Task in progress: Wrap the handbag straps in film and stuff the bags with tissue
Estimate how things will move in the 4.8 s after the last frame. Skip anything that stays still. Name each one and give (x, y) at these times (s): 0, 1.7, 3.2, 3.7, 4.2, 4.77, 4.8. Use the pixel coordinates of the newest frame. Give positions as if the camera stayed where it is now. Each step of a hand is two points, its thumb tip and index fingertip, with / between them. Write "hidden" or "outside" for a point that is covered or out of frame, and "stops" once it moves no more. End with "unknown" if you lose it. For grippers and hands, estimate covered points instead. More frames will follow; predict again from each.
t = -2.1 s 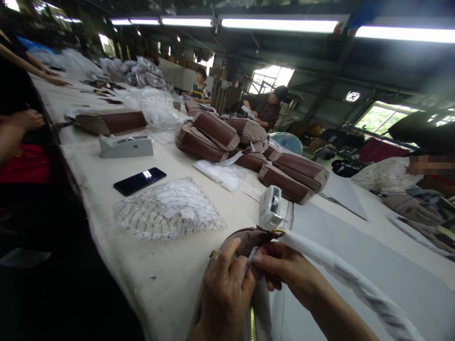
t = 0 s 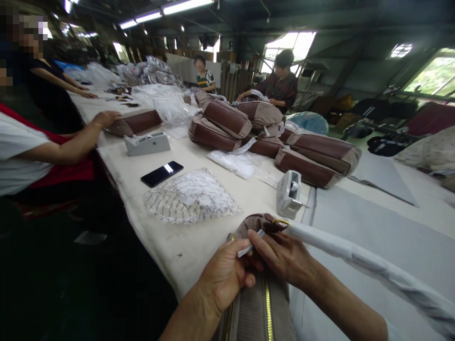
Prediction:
taupe handbag with wrapped strap: (259, 298) (268, 239) (268, 239) (268, 239) (264, 256) (251, 304) (251, 305)
small white protective sleeve: (250, 244) (297, 250) (297, 250) hidden hidden hidden hidden
left hand: (251, 239)/(253, 244) (193, 208)/(197, 205) unknown

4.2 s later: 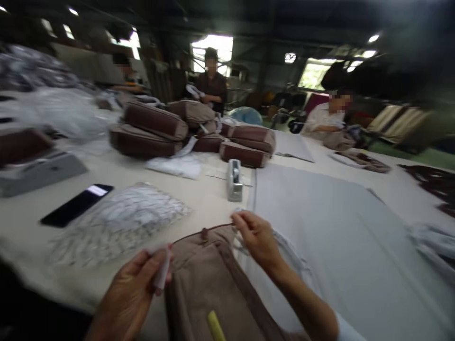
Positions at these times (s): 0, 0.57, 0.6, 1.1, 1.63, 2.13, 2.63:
taupe handbag with wrapped strap: (217, 254) (207, 294) (207, 295) (201, 306) (197, 309) (197, 306) (201, 304)
small white protective sleeve: hidden (157, 248) (158, 248) (170, 249) (190, 242) (195, 233) (197, 226)

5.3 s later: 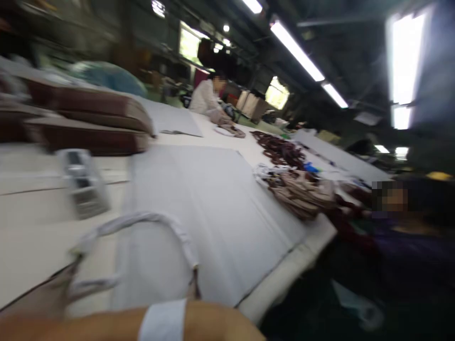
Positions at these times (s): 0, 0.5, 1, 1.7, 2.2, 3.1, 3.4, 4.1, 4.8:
taupe handbag with wrapped strap: (43, 298) outside outside (64, 337) outside outside outside outside outside
piece of clear tape: hidden hidden hidden (79, 188) (49, 228) hidden hidden hidden hidden

